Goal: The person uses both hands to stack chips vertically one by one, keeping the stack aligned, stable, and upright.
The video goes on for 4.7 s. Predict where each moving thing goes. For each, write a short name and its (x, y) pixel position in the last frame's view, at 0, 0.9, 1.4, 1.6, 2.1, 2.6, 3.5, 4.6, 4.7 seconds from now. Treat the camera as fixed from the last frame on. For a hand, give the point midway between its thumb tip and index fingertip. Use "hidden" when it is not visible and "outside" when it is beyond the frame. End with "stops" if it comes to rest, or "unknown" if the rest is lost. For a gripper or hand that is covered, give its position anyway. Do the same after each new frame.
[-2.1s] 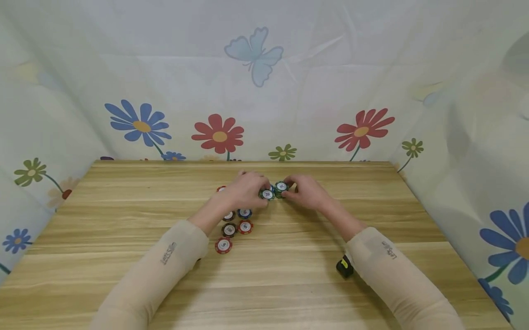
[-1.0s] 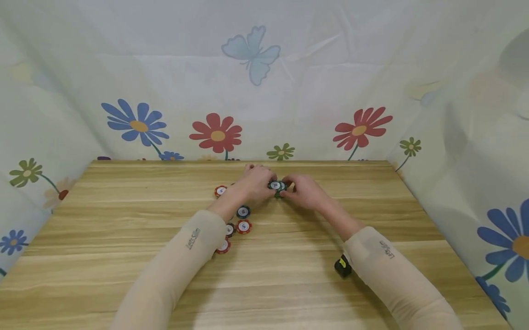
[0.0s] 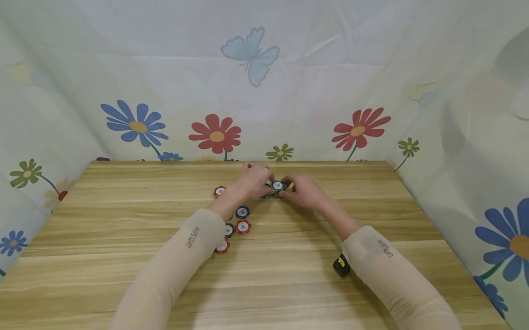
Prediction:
red poker chip: (242, 226) (242, 226) (242, 226) (242, 226) (242, 226) (245, 229) (234, 210) (219, 191) (219, 191)
left hand: (278, 186) (275, 183) (262, 197) (256, 210) (249, 227) (248, 228) (242, 211) (228, 191) (228, 192)

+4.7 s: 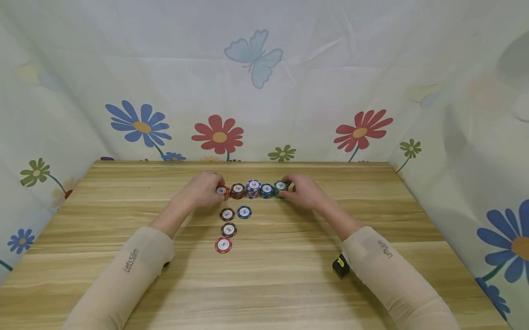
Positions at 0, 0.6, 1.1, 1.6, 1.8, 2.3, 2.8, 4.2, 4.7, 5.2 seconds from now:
blue poker chip: (245, 212) (245, 212) (245, 212) (245, 212) (245, 212) (245, 212) (245, 212) (249, 211) (258, 199) (265, 190)
left hand: (230, 191) (232, 191) (252, 184) (259, 186) (258, 185) (257, 183) (251, 204) (248, 212) (261, 201) (267, 191)

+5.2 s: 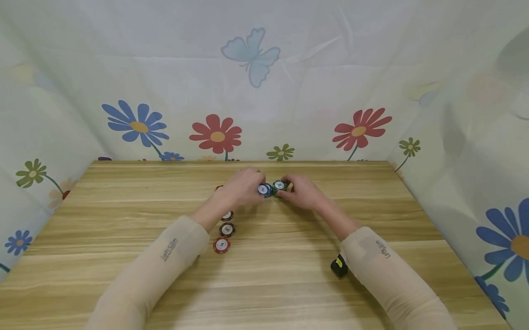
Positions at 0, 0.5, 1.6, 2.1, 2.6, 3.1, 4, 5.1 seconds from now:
red poker chip: (222, 245) (222, 245) (222, 245) (222, 245) (222, 245) (222, 245) (223, 244) (213, 228)
left hand: (266, 191) (268, 187) (270, 189) (272, 186) (250, 189) (234, 218) (228, 243) (215, 232)

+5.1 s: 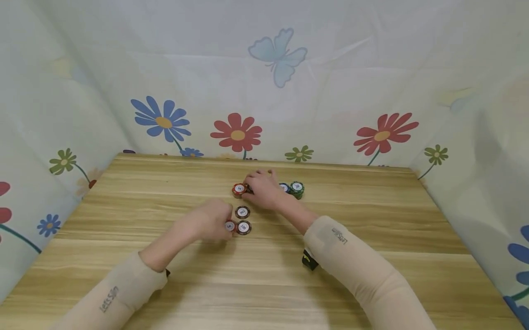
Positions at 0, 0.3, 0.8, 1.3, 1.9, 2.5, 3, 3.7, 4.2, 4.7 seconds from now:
red poker chip: (230, 225) (228, 219) (228, 201) (230, 192) (235, 189) stops
left hand: (232, 229) (232, 222) (234, 204) (235, 194) (240, 189) (237, 191) (239, 190) (235, 197) (241, 215) (248, 226)
right hand: (247, 189) (247, 189) (246, 190) (246, 190) (245, 190) (246, 191) (246, 190) (249, 189) (256, 187) (259, 188)

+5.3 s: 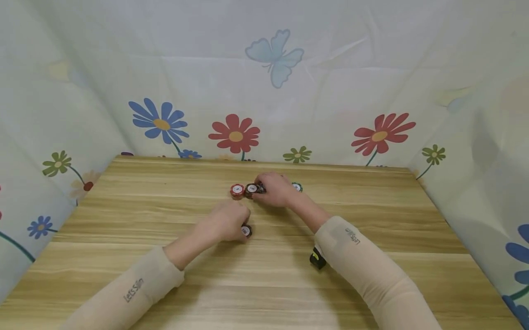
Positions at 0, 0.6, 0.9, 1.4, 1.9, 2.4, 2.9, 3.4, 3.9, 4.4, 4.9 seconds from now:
black poker chip: (246, 230) (245, 231) (244, 226) (239, 205) (237, 189) (243, 189) (247, 188) (249, 188) stops
left hand: (248, 231) (245, 229) (245, 226) (243, 207) (243, 192) (248, 191) (251, 191) (253, 188) stops

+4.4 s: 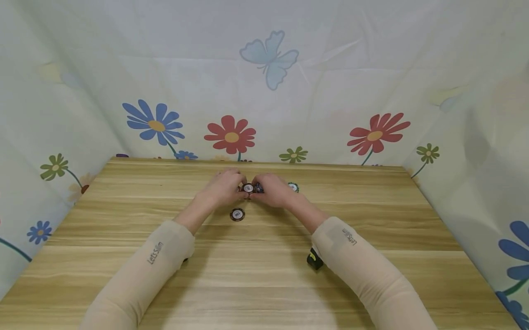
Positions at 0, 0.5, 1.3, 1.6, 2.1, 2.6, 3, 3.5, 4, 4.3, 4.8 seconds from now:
black poker chip: (237, 214) (237, 214) (238, 214) (238, 214) (237, 214) (240, 204) (242, 194) (242, 189) (243, 188) stops
left hand: (252, 190) (252, 188) (241, 215) (240, 214) (238, 215) (244, 204) (247, 196) (247, 191) stops

